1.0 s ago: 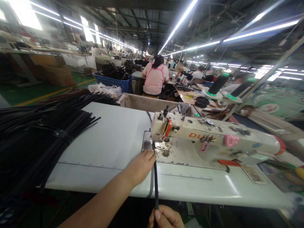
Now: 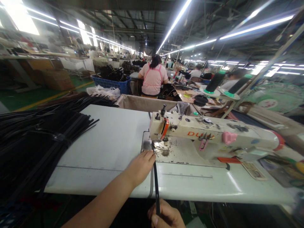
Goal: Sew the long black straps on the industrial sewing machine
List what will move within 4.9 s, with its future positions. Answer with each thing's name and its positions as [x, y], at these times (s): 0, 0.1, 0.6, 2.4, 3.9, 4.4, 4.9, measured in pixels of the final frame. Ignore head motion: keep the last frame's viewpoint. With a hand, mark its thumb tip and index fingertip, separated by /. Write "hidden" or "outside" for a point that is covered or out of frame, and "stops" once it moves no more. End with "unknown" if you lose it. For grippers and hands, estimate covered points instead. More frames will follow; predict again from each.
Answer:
right hand: [154, 216]/[150, 225] [154, 212]/[149, 217] [155, 207]/[150, 218] unknown

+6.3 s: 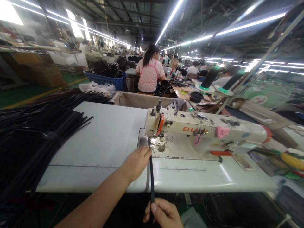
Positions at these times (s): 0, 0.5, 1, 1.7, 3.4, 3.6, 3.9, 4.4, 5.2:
long black strap: [152, 177] [152, 175] [152, 175] [152, 177] [148, 142] stops
tied bundle of black strips: [39, 143] [39, 143] [39, 143] [39, 143] [39, 143] [39, 143] [39, 143] [37, 145] [61, 146]
left hand: [147, 156]/[152, 155] [147, 154]/[153, 149] [147, 157]/[152, 155] [147, 156]/[151, 155] outside outside outside/[4, 135] [12, 131]/[35, 136] [42, 136]/[66, 135]

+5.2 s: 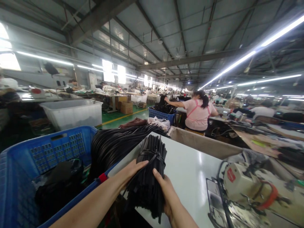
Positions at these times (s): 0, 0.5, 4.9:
tied bundle of black strips: [149, 171] [169, 153] hidden
left hand: [149, 161]/[152, 163] [162, 164]/[157, 139] unknown
right hand: [154, 167]/[150, 168] [169, 165]/[176, 151] unknown

